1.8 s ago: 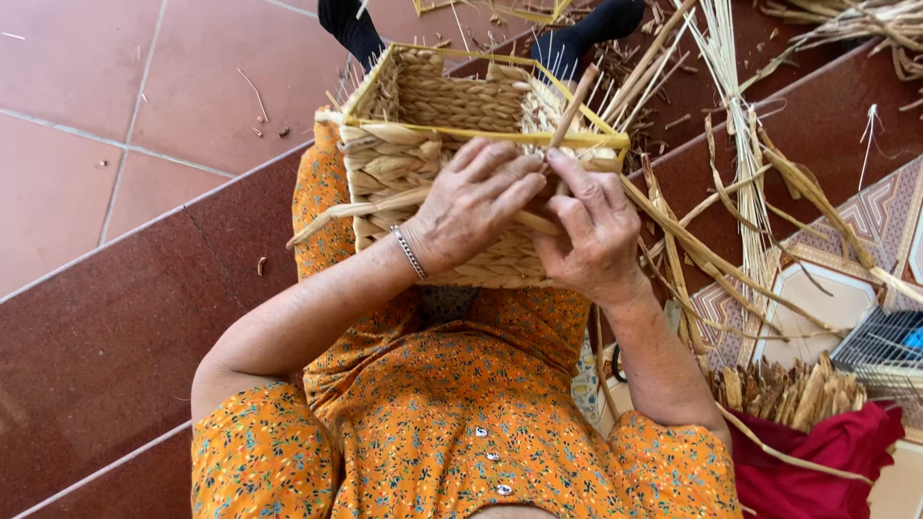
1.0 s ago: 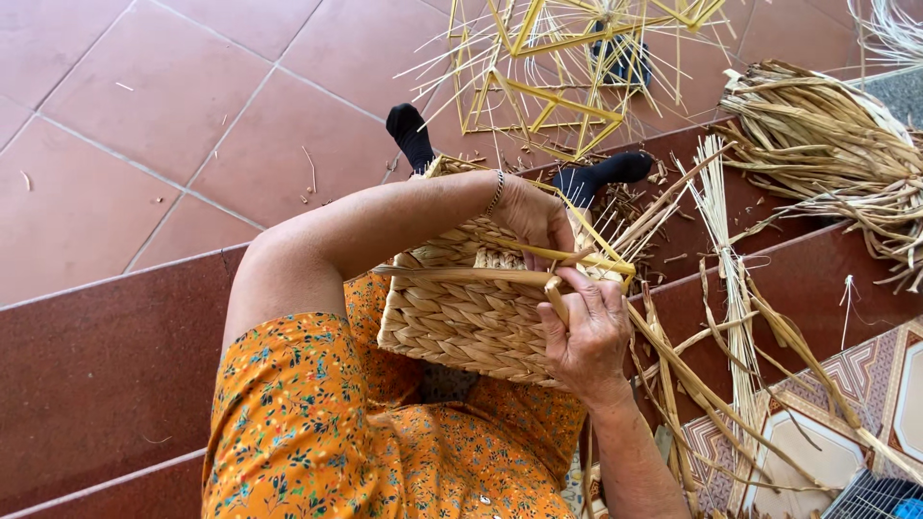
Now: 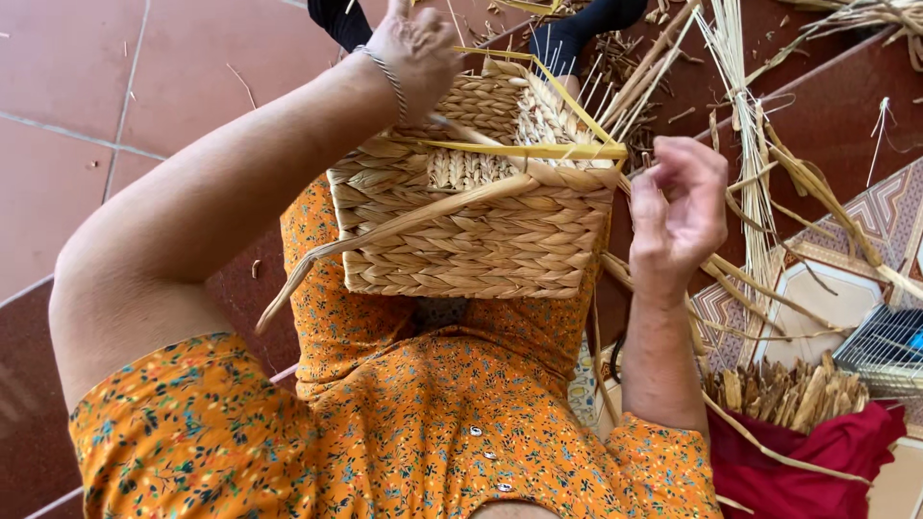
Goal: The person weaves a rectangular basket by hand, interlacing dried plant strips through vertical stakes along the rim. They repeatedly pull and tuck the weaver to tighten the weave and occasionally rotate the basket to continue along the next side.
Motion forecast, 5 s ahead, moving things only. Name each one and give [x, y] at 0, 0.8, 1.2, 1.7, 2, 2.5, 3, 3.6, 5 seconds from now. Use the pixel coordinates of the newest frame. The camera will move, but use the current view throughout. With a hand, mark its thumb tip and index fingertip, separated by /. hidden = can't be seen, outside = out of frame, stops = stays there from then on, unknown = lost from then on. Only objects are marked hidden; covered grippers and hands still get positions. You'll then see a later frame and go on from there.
rectangular woven basket: [476, 180] [476, 175] [476, 172] [472, 167] [464, 166] [462, 172] [467, 172] [456, 182] [467, 176]
dried plant weaver strip: [469, 136] [500, 164] [483, 155] [511, 163] [534, 202] [584, 180] [588, 188] [576, 229] [603, 268]
dried plant weaver strip: [387, 231] [387, 231] [387, 231] [382, 228] [386, 221] [307, 188] [504, 154] [554, 159] [571, 157]
left hand: [442, 108]/[441, 74] [492, 156]/[470, 168] [460, 167]/[443, 154] [478, 177]/[457, 173] [528, 306]/[526, 261] [476, 167]/[468, 156] [497, 140]/[479, 120] [548, 140]/[569, 132] [559, 116]/[586, 53]
right hand: [631, 171]/[642, 156] [574, 142]/[580, 150] [649, 165]/[649, 170] [624, 193]/[625, 191] [550, 209]/[535, 197] [577, 164]/[612, 171] [575, 188]/[599, 194] [564, 230]/[587, 226] [564, 167]/[580, 172]

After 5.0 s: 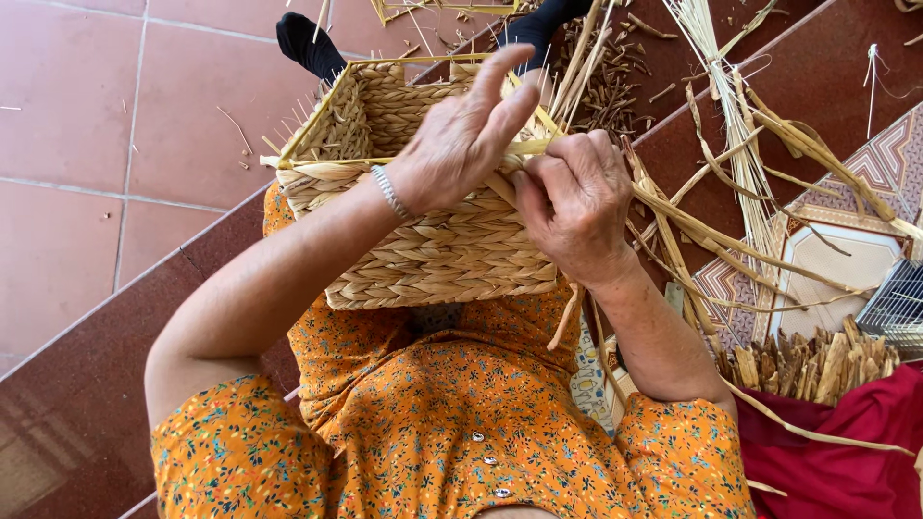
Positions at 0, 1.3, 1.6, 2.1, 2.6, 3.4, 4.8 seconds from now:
rectangular woven basket: [430, 185] [435, 187] [433, 187] [442, 179] [435, 190] [420, 187] [449, 168]
dried plant weaver strip: [555, 252] [525, 262] [525, 262] [525, 262] [525, 262] [533, 256] [565, 338]
dried plant weaver strip: [519, 153] [452, 173] [453, 182] [559, 166] [483, 142] [523, 67] [585, 53]
left hand: [510, 119]/[524, 57] [414, 200]/[383, 136] [425, 207]/[384, 144] [425, 196]/[394, 137] [488, 163]/[493, 138] [487, 158]/[481, 147] [525, 131]/[517, 107]
right hand: [520, 165]/[534, 167] [517, 147]/[511, 141] [527, 145]/[522, 151] [606, 189]/[620, 170] [550, 94]/[550, 99] [505, 152]/[510, 152] [521, 252]/[510, 233]

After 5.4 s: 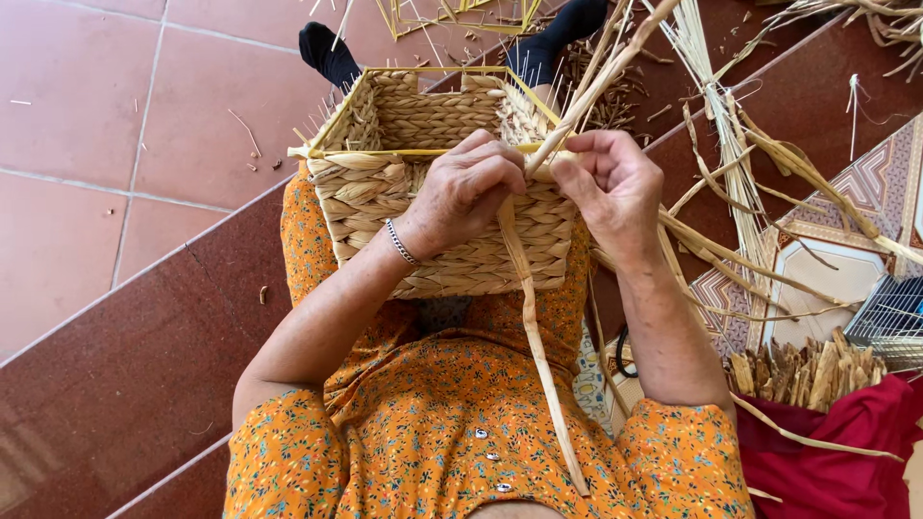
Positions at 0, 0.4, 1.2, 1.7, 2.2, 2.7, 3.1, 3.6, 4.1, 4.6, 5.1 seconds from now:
dried plant weaver strip: [537, 339] [536, 339] [539, 329] [615, 205] [737, 227] [640, 266] [637, 265] [597, 202] [627, 179] [554, 200] [573, 191]
dried plant weaver strip: [606, 75] [649, 163] [668, 195] [693, 158] [649, 215] [591, 198] [572, 179] [604, 176] [584, 173] [691, 197] [707, 198]
left hand: [516, 188]/[514, 187] [515, 181]/[516, 164] [531, 140]/[526, 111] [546, 153]/[564, 138] [576, 194]/[556, 167] [537, 184]/[539, 172] [543, 142]/[529, 129] [548, 143]/[545, 144] [547, 155]/[553, 146] [565, 155]/[561, 134] [547, 147]/[569, 89]
right hand: [566, 167]/[574, 152] [538, 163]/[550, 154] [600, 187]/[607, 200] [608, 209]/[619, 198] [661, 145]/[649, 165] [585, 161]/[612, 150] [580, 184]/[593, 185] [619, 199]/[636, 178] [630, 174]/[626, 163] [576, 183]/[583, 171] [571, 158]/[562, 143]

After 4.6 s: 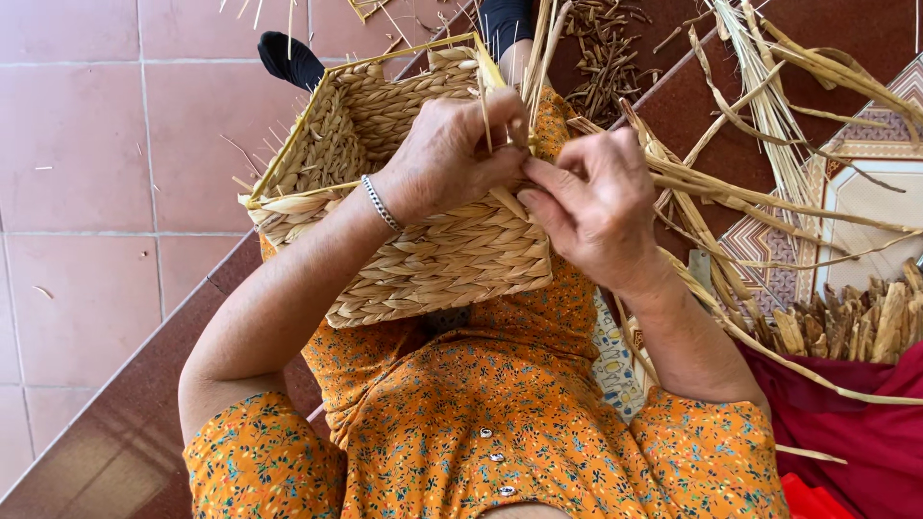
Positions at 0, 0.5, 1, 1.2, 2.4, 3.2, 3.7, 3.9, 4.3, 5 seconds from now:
rectangular woven basket: [404, 185] [409, 184] [414, 173] [413, 174] [459, 198] [325, 185] [351, 172] [362, 182] [371, 188] [394, 178]
dried plant weaver strip: [512, 202] [537, 187] [529, 159] [565, 110] [585, 134] [138, 313] [211, 245] [230, 271] [265, 279] [341, 248]
dried plant weaver strip: [656, 176] [685, 171] [567, 167] [566, 164] [560, 207] [289, 354] [293, 345] [295, 347] [319, 342] [362, 289]
loose dried plant strip: hidden hidden hidden hidden hidden [751, 145] [772, 173] [780, 184] [711, 167] [550, 56]
left hand: [520, 152]/[512, 133] [508, 146]/[518, 83] [539, 195]/[562, 143] [511, 162]/[540, 89] [513, 137]/[493, 157] [120, 235]/[124, 251] [154, 263]/[161, 276] [174, 264]/[177, 274] [206, 255]/[211, 260] [236, 233]/[234, 208]
right hand: [534, 180]/[540, 166] [535, 152]/[523, 138] [571, 106]/[564, 115] [602, 86]/[594, 88] [623, 229]/[615, 228] [720, 164]/[731, 162] [771, 173]/[769, 171] [826, 177]/[821, 173] [705, 178]/[707, 162] [555, 88]/[554, 91]

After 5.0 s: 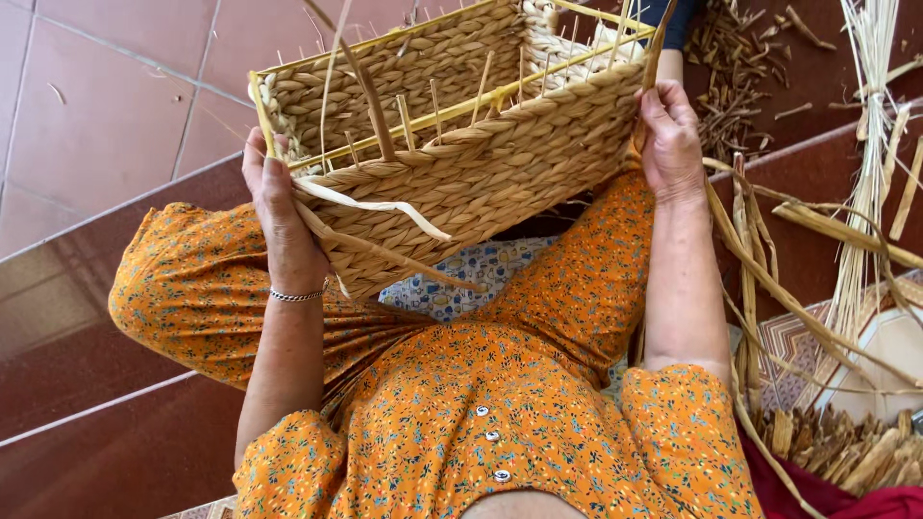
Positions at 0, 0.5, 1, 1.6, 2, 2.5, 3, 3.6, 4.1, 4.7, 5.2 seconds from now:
rectangular woven basket: [454, 144] [476, 122] [454, 114] [400, 123] [405, 122] [399, 124] [414, 113] [411, 112] [425, 110] [413, 117] [420, 114]
dried plant weaver strip: [378, 206] [374, 183] [401, 160] [339, 159] [351, 158] [340, 157] [362, 148] [339, 153] [357, 146] [333, 158] [344, 155]
dried plant weaver strip: [389, 257] [401, 225] [389, 208] [379, 256] [386, 260] [378, 266] [361, 52] [282, 135] [276, 165] [283, 143] [281, 156]
loose dried plant strip: [655, 58] [658, 24] outside [497, 118] [513, 117] [491, 114] [507, 95] [493, 112] [526, 114] [477, 126] [490, 101]
left hand: [271, 162]/[264, 127] [280, 154]/[305, 126] [351, 191]/[323, 152] [344, 181]/[325, 169] [355, 184]/[336, 179] [350, 188]/[338, 185] [337, 149]/[322, 146] [345, 159]/[328, 149] [347, 153]/[339, 149] [353, 146]/[356, 143] [350, 148]/[352, 143]
right hand: [648, 95]/[645, 97] [645, 95]/[642, 92] [581, 45]/[585, 23] [367, 159]/[368, 151] [368, 167]/[366, 154] [350, 162]/[352, 159] [361, 133]/[359, 112] [362, 154]/[330, 146] [371, 147]/[355, 143] [340, 157]/[331, 154] [371, 154]/[343, 150]

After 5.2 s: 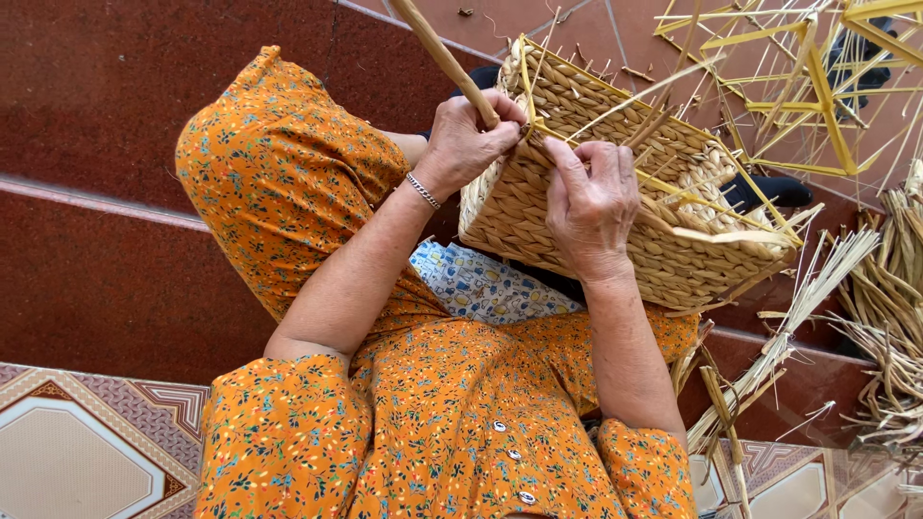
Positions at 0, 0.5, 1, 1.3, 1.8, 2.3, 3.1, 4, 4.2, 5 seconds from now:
rectangular woven basket: [629, 179] [629, 177] [627, 176] [628, 175] [629, 175] [635, 183] [649, 190] [654, 197] [653, 196] [665, 202]
dried plant weaver strip: [539, 141] [540, 146] [539, 142] [542, 152] [553, 165] [565, 167] [634, 188] [597, 191] [630, 209] [618, 188]
dried plant weaver strip: [444, 58] [471, 57] [468, 59] [384, 75] [408, 134] [577, 266] [572, 206] [569, 209] [568, 215] [596, 242]
loose dried plant strip: [707, 236] [701, 242] [702, 234] [705, 235] [703, 259] stops
left hand: [517, 123]/[520, 119] [520, 122]/[517, 122] [522, 126]/[514, 125] [517, 128]/[509, 129] [518, 139]/[519, 127] [527, 166]/[541, 154] [551, 169]/[572, 152] [560, 140]/[572, 123] [562, 158]/[571, 146] [567, 186]/[571, 176]
right hand: [559, 163]/[552, 142] [552, 163]/[550, 140] [562, 161]/[547, 138] [571, 175]/[563, 150] [566, 188]/[575, 176] [569, 183]/[575, 172] [569, 181]/[578, 172] [584, 198]/[618, 192] [560, 219]/[583, 204] [593, 179]/[619, 178]

